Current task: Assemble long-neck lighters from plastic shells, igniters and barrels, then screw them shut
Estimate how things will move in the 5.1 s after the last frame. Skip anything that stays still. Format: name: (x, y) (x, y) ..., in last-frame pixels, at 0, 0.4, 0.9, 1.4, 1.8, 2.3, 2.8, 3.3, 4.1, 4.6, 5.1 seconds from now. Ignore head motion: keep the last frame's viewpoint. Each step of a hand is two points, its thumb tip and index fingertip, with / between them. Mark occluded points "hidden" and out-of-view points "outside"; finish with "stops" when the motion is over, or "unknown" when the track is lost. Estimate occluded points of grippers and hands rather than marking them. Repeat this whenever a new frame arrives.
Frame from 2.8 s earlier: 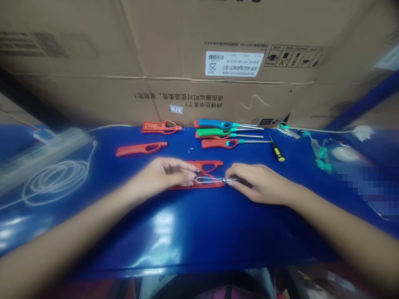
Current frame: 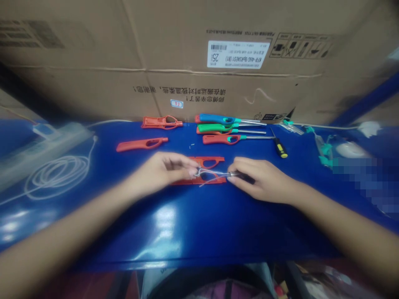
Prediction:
red lighter shell half: (199, 180) (199, 180) (199, 180) (201, 179) (200, 179) (201, 178) (201, 179) (201, 181) (205, 185) stops
metal barrel with green tip and wired igniter: (229, 174) (228, 175) (227, 175) (225, 179) (224, 177) (224, 177) (224, 178) (225, 180) (228, 183) (232, 187) (232, 187)
left hand: (197, 174)/(199, 168) (200, 181)/(205, 176) (199, 193)/(207, 171) (196, 173)/(200, 171) (194, 176)/(198, 177) (194, 178)/(200, 176) (195, 178)/(200, 177) (196, 180)/(201, 179) (201, 184)/(204, 183) stops
right hand: (231, 179)/(231, 178) (232, 178)/(228, 176) (230, 178)/(223, 176) (228, 183)/(226, 183) (229, 180)/(222, 178) (229, 179)/(222, 178) (226, 179)/(222, 180) (230, 180)/(227, 183) (229, 185)/(228, 184) (222, 190)/(225, 190) (222, 191)/(227, 191)

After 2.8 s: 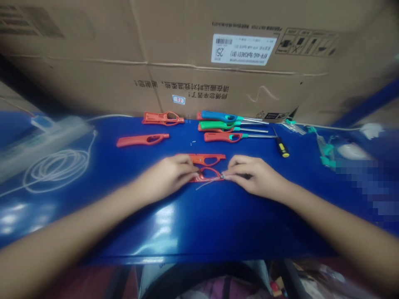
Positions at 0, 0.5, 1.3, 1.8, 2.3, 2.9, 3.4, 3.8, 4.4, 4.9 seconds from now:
red lighter shell half: (202, 176) (203, 178) (206, 182) (206, 183) (206, 183) (203, 184) (207, 187) (208, 187) (212, 187) (212, 185)
metal barrel with green tip and wired igniter: (225, 176) (226, 177) (229, 181) (233, 185) (233, 185) (235, 185) (250, 186) (250, 186) (250, 184) (245, 181)
left hand: (196, 175)/(201, 174) (197, 177)/(201, 176) (202, 181)/(205, 181) (204, 181)/(206, 180) (204, 181)/(204, 179) (200, 190)/(206, 180) (206, 193)/(214, 180) (207, 193)/(213, 186) stops
right hand: (227, 177)/(223, 178) (231, 178)/(227, 181) (230, 183)/(229, 181) (223, 187)/(226, 188) (223, 188)/(228, 188) (224, 184)/(226, 187) (224, 183)/(215, 184) (226, 182)/(216, 185) (225, 181)/(226, 183) (224, 182)/(225, 187)

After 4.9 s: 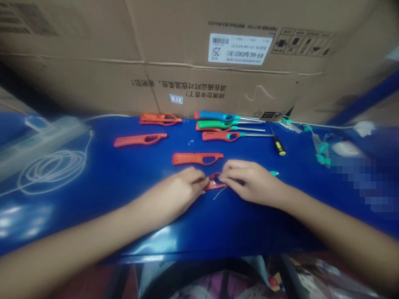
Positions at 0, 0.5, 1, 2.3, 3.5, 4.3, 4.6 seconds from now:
metal barrel with green tip and wired igniter: (243, 179) (241, 179) (237, 183) (240, 184) (252, 178) stops
green plastic trigger: hidden hidden hidden hidden (301, 128) (289, 123) (290, 124)
left hand: (205, 190)/(210, 187) (200, 192)/(213, 188) (201, 192)/(215, 189) (199, 191)/(217, 187) (198, 182)/(210, 179) stops
right hand: (222, 181)/(223, 186) (226, 193)/(222, 191) (229, 188)/(231, 191) (233, 189)/(224, 190) (296, 136)/(300, 133) (279, 124)/(282, 120) (281, 122)/(284, 118)

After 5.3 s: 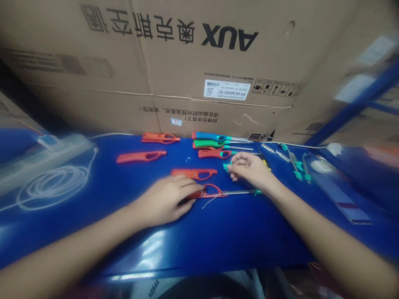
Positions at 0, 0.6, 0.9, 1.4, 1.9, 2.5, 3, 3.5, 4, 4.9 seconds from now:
green plastic trigger: (227, 168) (226, 179) (230, 180) (226, 182) (213, 194) stops
left hand: (194, 199)/(205, 191) (197, 198)/(205, 188) (197, 197)/(203, 190) (196, 197)/(204, 192) (200, 203)/(207, 195) (200, 204)/(207, 196) (200, 203)/(205, 195) (200, 202)/(205, 194) (200, 203)/(214, 194) (199, 204)/(212, 196)
right hand: (225, 169)/(233, 164) (224, 175)/(234, 182) (228, 182)/(234, 182) (231, 184)/(233, 185) (220, 196)/(221, 198) (219, 197)/(219, 200) (219, 198)/(219, 201) (221, 197)/(216, 200) (220, 203)/(218, 203) (275, 154)/(279, 150)

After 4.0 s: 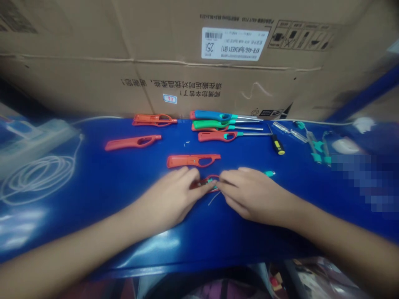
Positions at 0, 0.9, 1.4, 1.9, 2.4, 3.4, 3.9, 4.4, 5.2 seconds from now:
metal barrel with green tip and wired igniter: (244, 179) (250, 179) (253, 179) (271, 176) stops
clear plastic gas tank: (299, 135) (297, 132) (282, 124) (217, 189) (200, 177) (204, 187) stops
left hand: (200, 194)/(216, 183) (199, 195)/(215, 185) (203, 192)/(211, 177) (213, 203)/(223, 181) (203, 188)/(201, 185) (206, 198)/(212, 187) (205, 198)/(212, 188) (205, 198)/(213, 190) (206, 197)/(215, 187)
right hand: (224, 193)/(221, 192) (289, 134)/(294, 129) (275, 129)/(279, 130) (212, 200)/(214, 188) (223, 195)/(215, 192) (221, 187)/(211, 188) (221, 185)/(212, 186) (221, 184)/(214, 186) (218, 186)/(218, 190)

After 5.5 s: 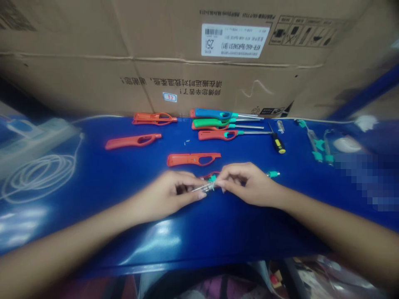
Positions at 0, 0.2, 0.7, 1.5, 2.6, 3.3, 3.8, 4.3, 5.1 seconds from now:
red lighter shell half: (204, 179) (204, 179) (204, 179) (204, 179) (204, 179) (204, 179) (198, 184) stops
metal barrel with green tip and wired igniter: (271, 174) (271, 174) (271, 174) (271, 174) (271, 174) (271, 174) (246, 178) (264, 175) (242, 180)
clear plastic gas tank: (204, 189) (204, 188) (205, 188) (205, 186) (206, 184) (195, 188) stops
left hand: (206, 195)/(215, 185) (206, 194)/(215, 186) (208, 195)/(217, 187) (210, 193)/(216, 185) (210, 192)/(215, 184) (197, 190)/(200, 189) (193, 190)/(198, 189) (192, 190)/(196, 191) (196, 196)/(202, 185)
right hand: (216, 183)/(219, 190) (216, 184)/(221, 190) (217, 185)/(218, 190) (216, 185)/(219, 185) (214, 182)/(219, 183) (219, 175)/(213, 174) (223, 176)/(213, 174) (220, 198)/(204, 188) (223, 182)/(223, 184)

